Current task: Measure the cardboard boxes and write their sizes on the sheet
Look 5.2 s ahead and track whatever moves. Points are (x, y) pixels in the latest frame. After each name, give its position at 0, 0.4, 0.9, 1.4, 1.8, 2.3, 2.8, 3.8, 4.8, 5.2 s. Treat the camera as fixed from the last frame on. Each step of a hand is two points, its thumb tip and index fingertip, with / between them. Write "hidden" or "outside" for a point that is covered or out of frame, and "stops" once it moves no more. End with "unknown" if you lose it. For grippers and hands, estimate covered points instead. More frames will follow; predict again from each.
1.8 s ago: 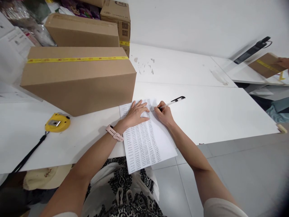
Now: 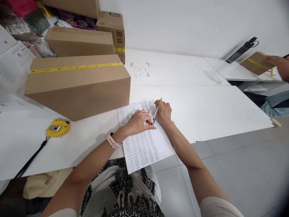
black and white pen: (156, 112) (157, 112) (155, 119) (155, 119) (155, 119) (155, 119) (155, 119) (155, 119) (155, 119) hidden
yellow tape measure: (58, 128) (58, 128) (58, 128) (64, 138) (70, 146) (96, 163) (88, 172) (32, 119) outside outside
oblong cardboard box with yellow tape: (80, 84) (80, 84) (80, 84) (80, 84) (80, 84) (80, 84) (80, 84) (80, 84) (86, 110) (95, 116)
left hand: (156, 127)/(148, 126) (156, 128)/(148, 128) (76, 136)/(69, 132) unknown
right hand: (157, 105)/(154, 104) (155, 107)/(152, 107) (159, 107)/(151, 103) (160, 105)/(156, 103) (159, 106)/(157, 103) (105, 147)/(102, 143) (136, 80)/(140, 89) (130, 86)/(130, 90) (129, 78)/(136, 89) (124, 86)/(131, 92)

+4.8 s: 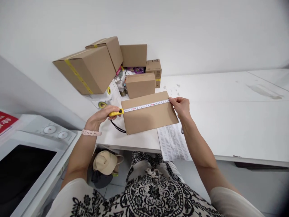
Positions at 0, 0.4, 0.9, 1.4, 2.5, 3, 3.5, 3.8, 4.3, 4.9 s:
yellow tape measure: (116, 113) (117, 113) (117, 114) (117, 114) (164, 151) (163, 147) (163, 145) stops
left hand: (121, 110)/(120, 116) (121, 109)/(122, 115) (121, 109)/(121, 115) (121, 109)/(121, 115) (163, 140)/(166, 134) (159, 136)/(153, 126) (160, 133)/(156, 125) stops
right hand: (168, 98)/(172, 104) (164, 102)/(168, 106) (164, 102)/(167, 106) (165, 102)/(168, 106) (144, 100)/(147, 102) stops

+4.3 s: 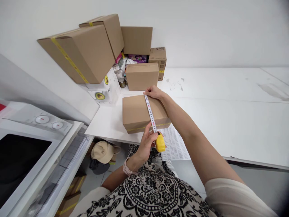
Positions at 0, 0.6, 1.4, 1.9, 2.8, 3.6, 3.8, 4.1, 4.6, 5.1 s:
yellow tape measure: (160, 143) (159, 142) (119, 141) (118, 137) (138, 148) (143, 151) stops
oblong cardboard box with yellow tape: (145, 113) (145, 113) (145, 113) (146, 114) (143, 121) stops
left hand: (158, 132)/(155, 122) (157, 131)/(155, 122) (117, 137)/(116, 131) (116, 131)/(118, 127) (137, 135)/(144, 139) (141, 140)/(145, 142) stops
right hand: (145, 94)/(148, 94) (144, 93)/(148, 95) (181, 107)/(177, 106) (169, 122)/(169, 115) (153, 97)/(146, 96) (148, 101)/(144, 101) stops

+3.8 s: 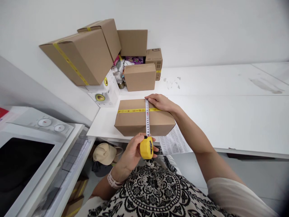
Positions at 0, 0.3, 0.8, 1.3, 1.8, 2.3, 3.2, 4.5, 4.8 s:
black and white pen: (185, 115) (185, 115) (185, 115) (185, 115) (185, 115) (185, 115) (192, 110) stops
yellow tape measure: (147, 148) (147, 148) (147, 148) (146, 148) (148, 150) (162, 158) (146, 117) stops
oblong cardboard box with yellow tape: (144, 118) (144, 118) (144, 118) (144, 118) (144, 118) (144, 118) (132, 101) (129, 100) (129, 100)
left hand: (144, 134)/(148, 137) (144, 135)/(147, 137) (143, 135)/(147, 137) (143, 135)/(147, 137) (148, 139)/(151, 139) (165, 157)/(162, 132) (151, 118)/(151, 112) (174, 115)/(172, 106) (174, 115)/(172, 106)
right hand: (147, 99)/(144, 100) (146, 99)/(144, 100) (147, 99)/(144, 100) (147, 99)/(144, 100) (153, 92)/(151, 91) (175, 146)/(171, 142) (191, 109)/(187, 106) (179, 111)/(183, 113) (179, 112)/(183, 114)

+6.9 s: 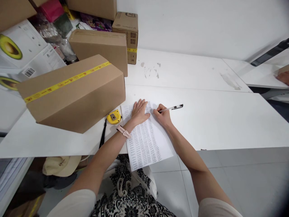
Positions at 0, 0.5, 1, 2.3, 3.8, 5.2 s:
black and white pen: (169, 109) (170, 108) (170, 108) (171, 108) (171, 108) (153, 114)
left hand: (148, 114)/(147, 102) (148, 114)/(147, 102) (148, 114)/(147, 102) (148, 114)/(147, 102) (148, 114)/(147, 102) (120, 119)/(117, 108)
right hand: (154, 111)/(159, 113) (154, 111)/(159, 113) (155, 111)/(159, 113) (155, 110)/(160, 112) (156, 111)/(160, 112) (165, 105)/(164, 101)

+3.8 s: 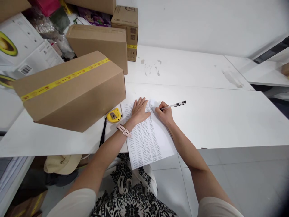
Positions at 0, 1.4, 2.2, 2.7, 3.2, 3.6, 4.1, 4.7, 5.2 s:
black and white pen: (172, 106) (154, 112) (154, 112) (154, 112) hidden hidden hidden hidden hidden
yellow tape measure: (114, 116) (115, 113) (70, 160) (64, 135) outside (16, 123) (17, 119) (19, 116) (18, 116)
oblong cardboard box with yellow tape: (74, 91) (74, 91) (74, 91) (73, 96) (60, 137) (90, 120) stops
left hand: (149, 112)/(147, 101) (120, 118)/(117, 107) (77, 167)/(63, 139) (65, 143)/(63, 126) outside/(6, 158) (3, 120)/(28, 119) outside/(30, 109) (3, 110)/(33, 104) (5, 114)/(31, 106)
right hand: (156, 109)/(161, 111) (166, 103)/(165, 99) (122, 123)/(126, 121) (118, 82)/(122, 85) (121, 92)/(130, 99) (126, 90)/(131, 90) (126, 92)/(131, 91) (126, 92)/(133, 91) (126, 91)/(132, 87)

